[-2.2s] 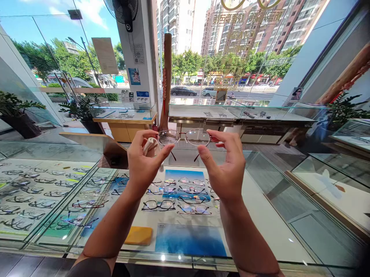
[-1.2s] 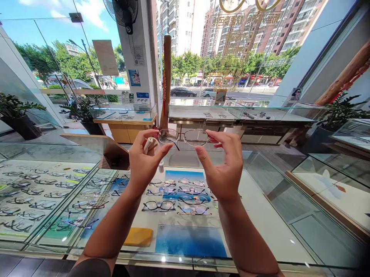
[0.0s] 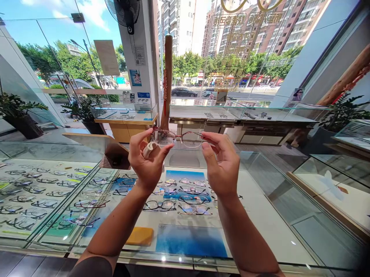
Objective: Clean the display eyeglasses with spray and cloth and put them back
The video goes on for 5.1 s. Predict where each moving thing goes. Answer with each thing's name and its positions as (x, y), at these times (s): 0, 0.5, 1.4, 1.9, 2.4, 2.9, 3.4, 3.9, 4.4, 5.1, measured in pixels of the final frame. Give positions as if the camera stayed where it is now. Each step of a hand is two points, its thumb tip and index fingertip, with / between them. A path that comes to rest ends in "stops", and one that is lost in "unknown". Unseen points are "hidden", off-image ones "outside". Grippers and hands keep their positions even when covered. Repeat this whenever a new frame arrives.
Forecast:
red thin-framed eyeglasses: (179, 138) (180, 141) (181, 141) (180, 139) (181, 139) (180, 140) (179, 141) (179, 140) (177, 141) (166, 187)
beige cleaning cloth: (150, 150) (153, 151) (153, 151) (153, 151) (159, 163) (161, 162) (158, 163) (159, 163) (154, 152) (150, 172)
left hand: (173, 144)/(152, 131) (174, 144)/(154, 133) (175, 144)/(156, 131) (175, 144)/(155, 132) (175, 142)/(161, 131) (173, 142)/(157, 130) (172, 143)/(154, 131) (172, 142)/(155, 133) (178, 147)/(158, 132) (173, 175)/(164, 155)
right hand: (203, 144)/(201, 135) (210, 142)/(205, 140) (208, 142)/(204, 141) (206, 139)/(207, 138) (206, 140)/(207, 139) (205, 140)/(206, 139) (203, 140)/(204, 140) (204, 140)/(205, 138) (201, 140)/(199, 137) (176, 172)/(176, 176)

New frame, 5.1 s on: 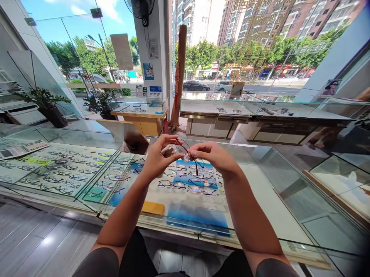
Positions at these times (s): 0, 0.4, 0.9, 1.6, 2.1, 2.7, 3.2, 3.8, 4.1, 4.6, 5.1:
red thin-framed eyeglasses: (186, 153) (169, 177) (158, 196) (147, 172) (150, 171) (150, 163) stops
black thin-framed eyeglasses: hidden hidden hidden hidden hidden hidden (144, 160) (183, 149) (185, 155) stops
beige cleaning cloth: (168, 152) (155, 181) (150, 218) (145, 175) hidden hidden (126, 174) (173, 168) (175, 171) stops
left hand: (187, 156)/(179, 139) (167, 175)/(166, 179) (170, 195)/(167, 193) (144, 170)/(145, 169) (145, 176)/(145, 176) (145, 171)/(147, 168) (146, 163)/(144, 163) (186, 150)/(180, 151) (186, 154)/(182, 157) (189, 158)/(185, 161) (186, 157)/(184, 160)
right hand: (189, 153)/(189, 158) (175, 171)/(174, 174) (168, 196)/(164, 190) (201, 201)/(200, 200) (199, 208)/(204, 215) (199, 206)/(216, 218) (204, 202)/(215, 215) (195, 152)/(204, 163) (189, 160)/(189, 161) (190, 160)/(191, 164) (203, 153)/(206, 151)

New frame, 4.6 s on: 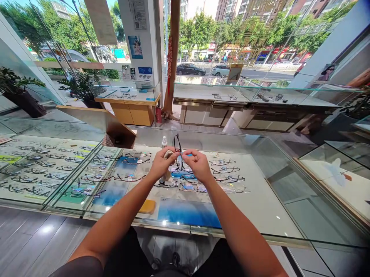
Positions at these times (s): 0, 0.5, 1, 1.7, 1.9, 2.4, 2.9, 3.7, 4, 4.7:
black thin-framed eyeglasses: (179, 152) (177, 150) (181, 152) (167, 146) (171, 147) (180, 150) (188, 147) (189, 146) (191, 145) (182, 155)
small white spray bottle: (164, 143) (164, 143) (164, 143) (164, 143) (164, 143) (164, 143) (164, 143) (160, 138) (154, 138) (163, 149)
left hand: (180, 153)/(176, 155) (177, 151)/(175, 154) (180, 155)/(178, 157) (170, 145)/(168, 148) (173, 148)/(170, 150) (178, 152)/(178, 155) (173, 150)/(173, 146) (172, 145)/(166, 134) (162, 143)/(153, 139) (160, 138)/(168, 150)
right hand: (181, 155)/(183, 158) (197, 146)/(200, 143) (183, 152)/(199, 139) (191, 157)/(191, 143) (185, 157)/(187, 144) (175, 159)/(174, 154) (183, 152)/(183, 148) (184, 152)/(184, 147) (187, 151)/(184, 149) (180, 156)/(177, 162)

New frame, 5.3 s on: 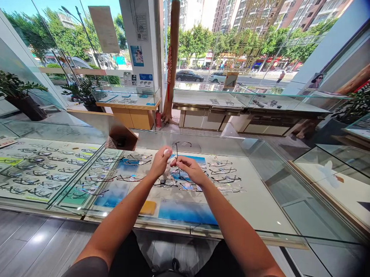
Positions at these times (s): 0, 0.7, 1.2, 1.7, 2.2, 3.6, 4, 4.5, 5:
black thin-framed eyeglasses: (177, 159) (190, 151) (191, 149) (191, 148) (193, 148) (195, 147) (187, 150) stops
beige cleaning cloth: (166, 172) (166, 172) (166, 172) (166, 172) (170, 171) (177, 165) (179, 168) stops
small white spray bottle: (167, 154) (169, 152) (162, 148) stops
left hand: (171, 149)/(170, 156) (171, 150)/(171, 152) (163, 150)/(163, 145) (160, 151)/(160, 146) (172, 152)/(172, 151) (177, 152)/(175, 155) (181, 155)/(184, 159) (183, 158)/(184, 163) (188, 164)/(188, 158)
right hand: (176, 162)/(173, 167) (187, 151)/(182, 154) (188, 148)/(184, 152) (188, 149)/(183, 152) (188, 148)/(184, 152) (193, 148)/(188, 150) (185, 153)/(180, 155) stops

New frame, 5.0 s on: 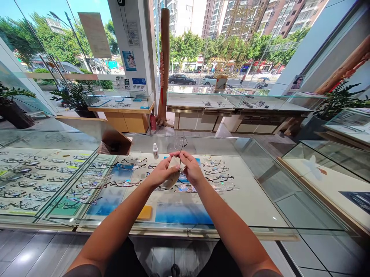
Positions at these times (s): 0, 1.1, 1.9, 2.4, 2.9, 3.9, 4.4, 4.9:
black thin-framed eyeglasses: (180, 152) (179, 154) (180, 153) (175, 155) (178, 153) (170, 159) stops
beige cleaning cloth: (172, 171) (173, 171) (171, 170) (170, 169) (169, 170) (163, 167) stops
left hand: (181, 165)/(182, 160) (179, 162)/(179, 165) (180, 163)/(180, 159) (173, 157)/(173, 164) (175, 159)/(179, 160) (164, 149)/(171, 155) (168, 153)/(171, 153) (172, 158)/(173, 155)
right hand: (179, 153)/(174, 156) (178, 155)/(173, 158) (179, 155)/(173, 157) (176, 158)/(168, 156) (178, 155)/(174, 156) (171, 162)/(169, 166) stops

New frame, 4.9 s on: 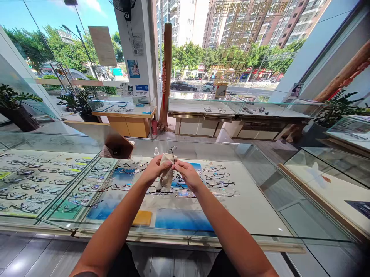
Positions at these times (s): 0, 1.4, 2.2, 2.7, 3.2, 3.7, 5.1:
black thin-framed eyeglasses: (173, 162) (171, 163) (169, 165) (172, 164) (174, 164) (176, 160) (177, 127)
beige cleaning cloth: (166, 171) (166, 170) (166, 174) (166, 171) (162, 169) (155, 160) (147, 132)
left hand: (173, 162)/(174, 159) (168, 158)/(172, 161) (166, 156)/(166, 165) (173, 162)/(171, 160) (155, 150)/(162, 157) (163, 156)/(161, 152) (170, 130)/(149, 119)
right hand: (173, 165)/(172, 169) (173, 166)/(171, 172) (170, 169)/(170, 176) (173, 167)/(172, 174) (174, 166)/(174, 173) (181, 161)/(181, 168) (191, 137)/(206, 122)

